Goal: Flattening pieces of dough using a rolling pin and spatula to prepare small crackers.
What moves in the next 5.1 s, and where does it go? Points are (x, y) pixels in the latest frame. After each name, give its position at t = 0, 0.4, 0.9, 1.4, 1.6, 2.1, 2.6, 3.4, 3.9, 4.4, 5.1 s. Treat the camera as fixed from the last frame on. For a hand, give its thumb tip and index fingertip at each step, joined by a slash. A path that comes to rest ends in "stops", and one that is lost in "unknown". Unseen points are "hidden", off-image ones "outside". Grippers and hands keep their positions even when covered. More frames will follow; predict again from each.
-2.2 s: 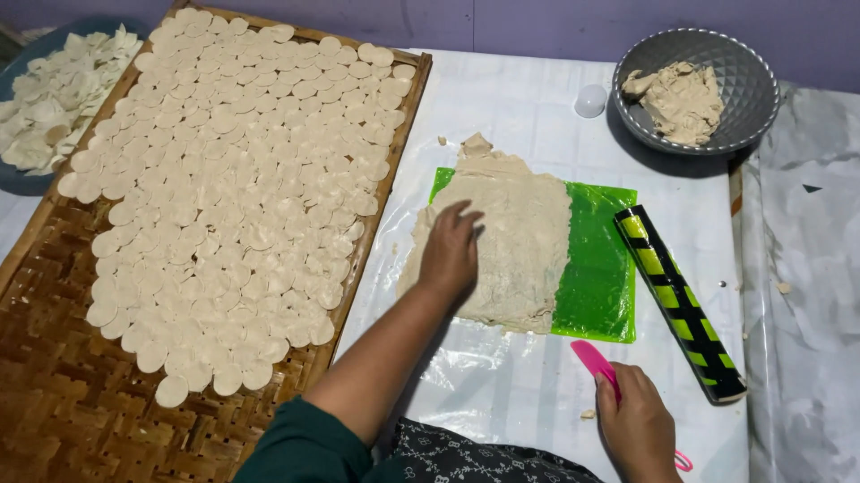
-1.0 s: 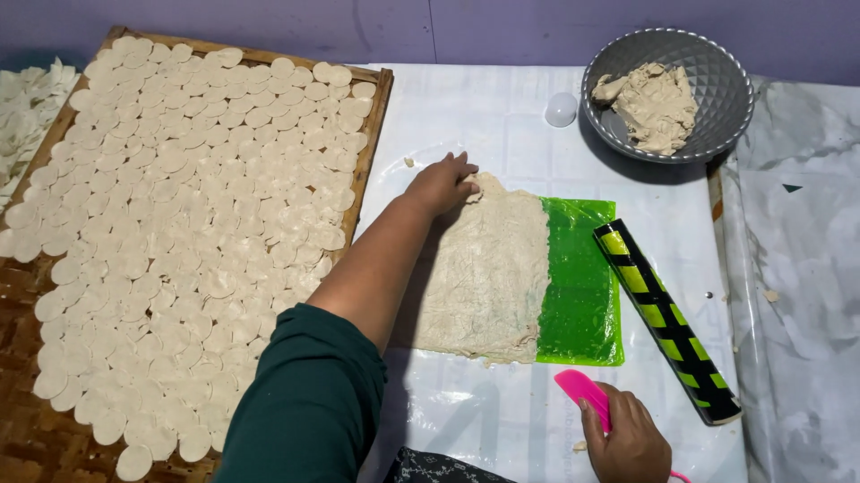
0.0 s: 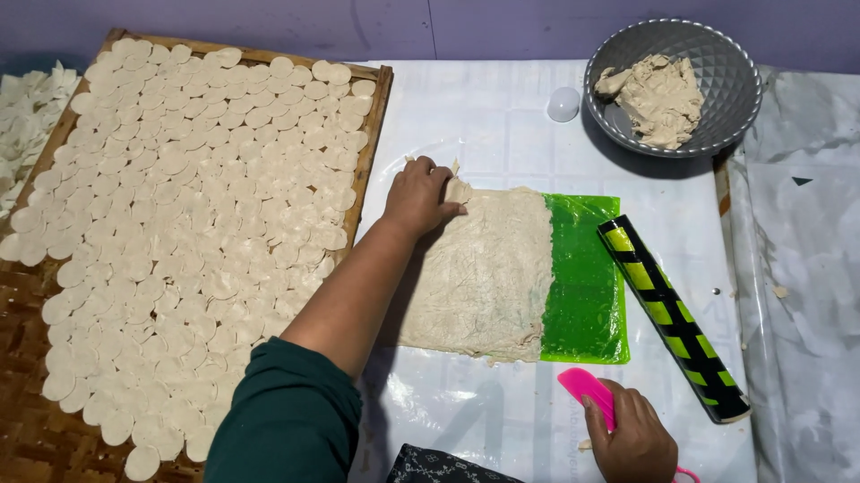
pink spatula: (615, 420) (618, 420) (740, 432) (829, 441) (828, 457) stops
black and green striped rolling pin: (672, 317) (672, 317) (672, 317) (672, 317) (662, 317) (567, 327) (525, 315) (525, 292) (519, 349) (524, 288) (525, 316)
small scrap of beige dough: (453, 188) (398, 144) (546, 292) (532, 309) (526, 316) (510, 337) (510, 337) (510, 337) hidden hidden hidden
left hand: (468, 218)/(450, 173) (409, 151)/(396, 132) (543, 297)/(545, 286) (551, 299)/(556, 251) (579, 309)/(564, 258) (495, 264)/(492, 219) (477, 273)/(472, 245) (474, 243)/(464, 207) (473, 347)/(462, 305) (480, 241)/(468, 213) (491, 264)/(473, 226)
right hand: (589, 401)/(602, 380) (587, 399)/(604, 381) (724, 399)/(745, 376) (834, 412)/(852, 401) (682, 354)/(700, 333) (593, 349)/(591, 304) (555, 304)/(576, 265) (559, 255)/(569, 221) (556, 361)/(582, 314) (555, 245)/(570, 210) (547, 283)/(563, 242)

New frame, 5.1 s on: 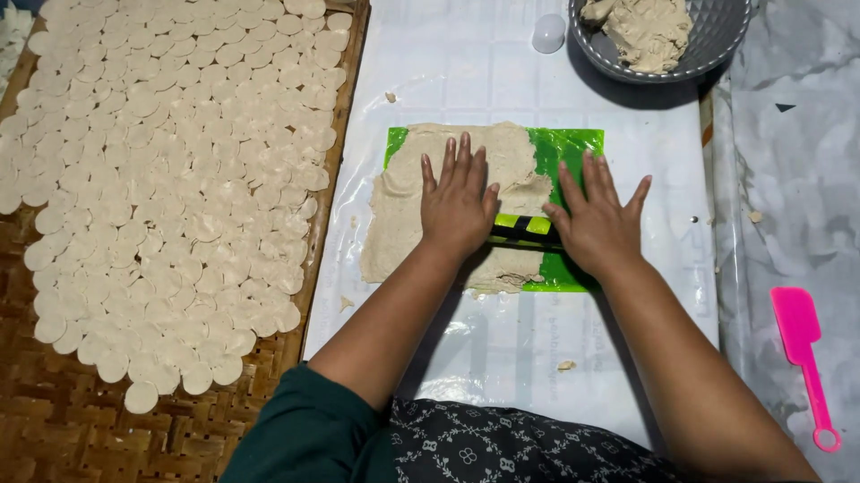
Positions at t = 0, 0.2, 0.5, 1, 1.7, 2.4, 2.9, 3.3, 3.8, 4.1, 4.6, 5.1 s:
black and green striped rolling pin: (527, 231) (524, 212) (525, 192) (525, 203) (531, 237) (529, 270) (530, 316) (524, 294) (524, 236) (519, 255) (518, 247) (522, 236)
left hand: (493, 186)/(475, 150) (486, 159)/(469, 129) (488, 117)/(464, 91) (477, 143)/(457, 104) (484, 175)/(455, 138) (474, 236)/(466, 201) (462, 331)/(476, 296) (455, 303)/(467, 273) (480, 196)/(470, 165) (475, 224)/(466, 187) (476, 218)/(469, 182) (472, 191)/(457, 150)
right hand: (547, 204)/(563, 165) (552, 164)/(571, 132) (550, 127)/(571, 98) (546, 148)/(567, 114) (579, 166)/(601, 133) (574, 232)/(583, 198) (574, 337)/(581, 290) (574, 321)/(574, 278) (568, 189)/(590, 161) (564, 224)/(579, 194) (562, 218)/(583, 184) (557, 180)/(578, 149)

